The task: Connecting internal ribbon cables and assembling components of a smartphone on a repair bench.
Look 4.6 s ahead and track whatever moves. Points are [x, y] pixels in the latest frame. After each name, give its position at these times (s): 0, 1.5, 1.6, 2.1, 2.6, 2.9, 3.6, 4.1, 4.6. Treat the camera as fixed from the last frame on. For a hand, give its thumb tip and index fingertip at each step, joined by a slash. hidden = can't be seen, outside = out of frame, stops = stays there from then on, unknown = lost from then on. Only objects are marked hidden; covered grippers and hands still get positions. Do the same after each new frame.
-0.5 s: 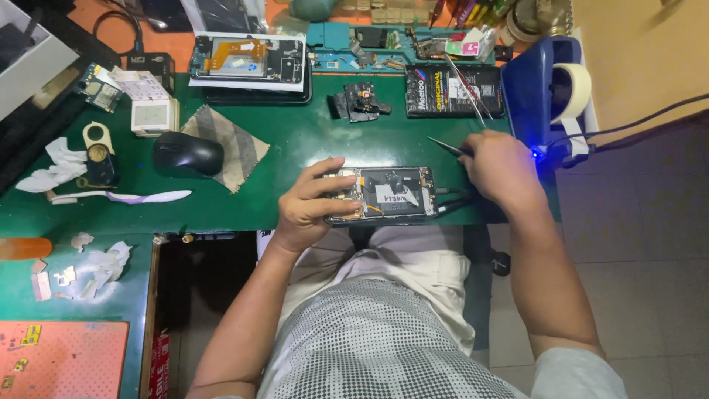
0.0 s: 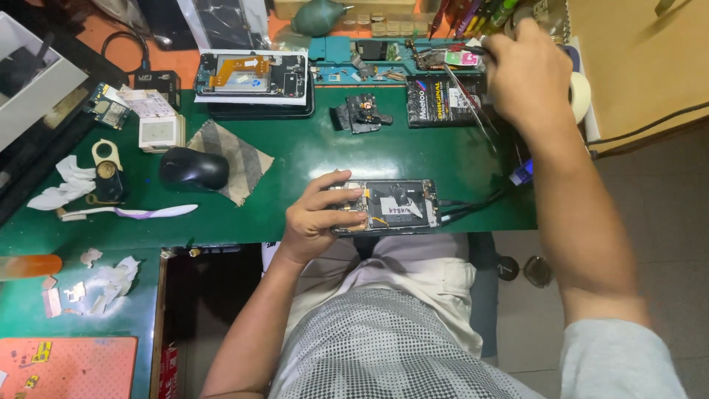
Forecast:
opened smartphone with white battery label: [383, 206] [383, 203] [384, 202] [391, 218] [388, 220] [395, 220] [383, 180] [384, 182] [380, 190]
black charging cable with blue light: [521, 174] [521, 174] [526, 176] [545, 183] [542, 172] stops
left hand: [363, 219]/[364, 217] [361, 218]/[358, 217] [360, 219]/[357, 218] [360, 229]/[354, 228] [353, 234]/[351, 228] [368, 227]/[357, 209] [376, 194]/[372, 160] [379, 201]/[377, 168] [382, 198]/[376, 174]

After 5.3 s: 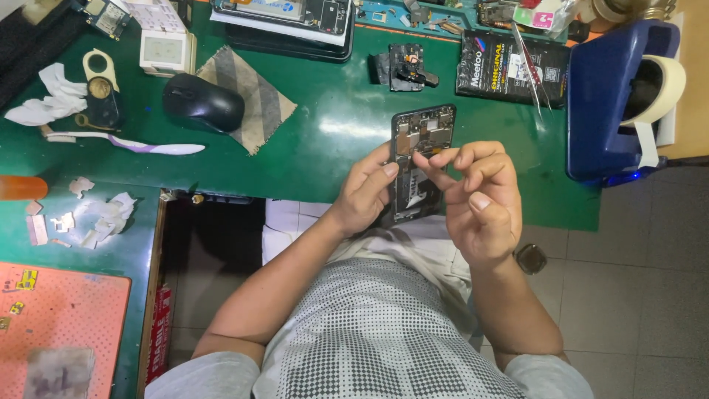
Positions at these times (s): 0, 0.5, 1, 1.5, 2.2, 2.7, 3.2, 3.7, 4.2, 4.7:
opened smartphone with white battery label: [421, 163] [420, 164] [424, 168] [421, 169] [424, 173] [424, 176] stops
left hand: [395, 162]/[421, 143] [404, 172]/[419, 142] [418, 190]/[425, 156] [416, 188]/[421, 146] [419, 192]/[429, 162] [424, 193]/[432, 160] [416, 190]/[424, 152] [421, 194]/[431, 155] [424, 196]/[431, 149] [415, 190]/[427, 150]
right hand: [475, 199]/[473, 193] [509, 182]/[504, 167] [443, 213]/[446, 201] [456, 208]/[456, 199] [441, 215]/[445, 206] [435, 210]/[441, 195] [475, 192]/[471, 190] [456, 196]/[456, 195] [445, 196]/[449, 190] [485, 149]/[485, 151]

